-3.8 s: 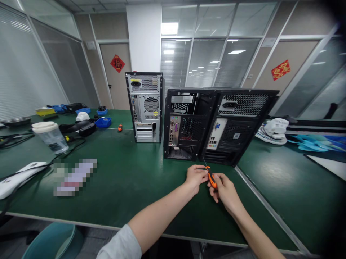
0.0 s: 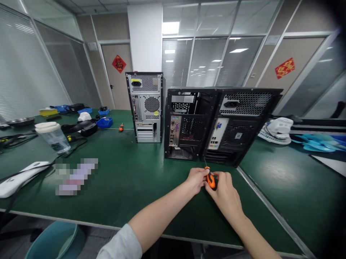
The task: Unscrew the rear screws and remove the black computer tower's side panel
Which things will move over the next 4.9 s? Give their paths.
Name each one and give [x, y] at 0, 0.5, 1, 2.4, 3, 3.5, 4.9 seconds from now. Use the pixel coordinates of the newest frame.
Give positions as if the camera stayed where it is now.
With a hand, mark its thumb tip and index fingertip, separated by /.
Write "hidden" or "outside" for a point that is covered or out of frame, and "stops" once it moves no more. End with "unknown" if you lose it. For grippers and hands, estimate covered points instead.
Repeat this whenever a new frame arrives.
right hand: [207, 181]/[212, 177] [208, 181]/[210, 180] [208, 180]/[213, 185] [213, 175]/[211, 182] [213, 174]/[214, 182] [211, 181]/[210, 179] [213, 174]/[221, 174]

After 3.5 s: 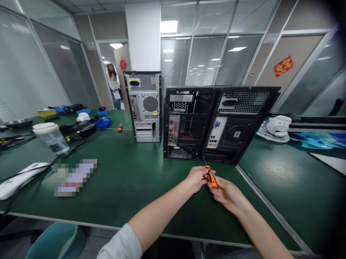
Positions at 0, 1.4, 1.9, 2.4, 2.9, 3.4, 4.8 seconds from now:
right hand: [210, 179]/[209, 178] [212, 173]/[220, 172] [207, 179]/[211, 176] [209, 179]/[212, 181] [208, 178]/[213, 181] [209, 176]/[215, 180] [210, 171]/[214, 185]

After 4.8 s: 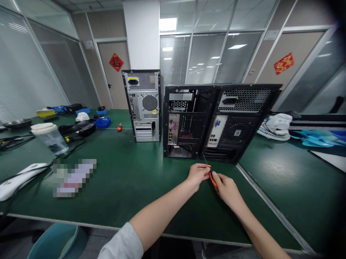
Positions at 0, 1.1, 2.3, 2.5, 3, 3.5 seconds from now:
right hand: [210, 171]/[214, 184] [214, 173]/[214, 166] [207, 178]/[212, 175] [208, 179]/[212, 179] [207, 178]/[212, 181] [207, 177]/[212, 183]

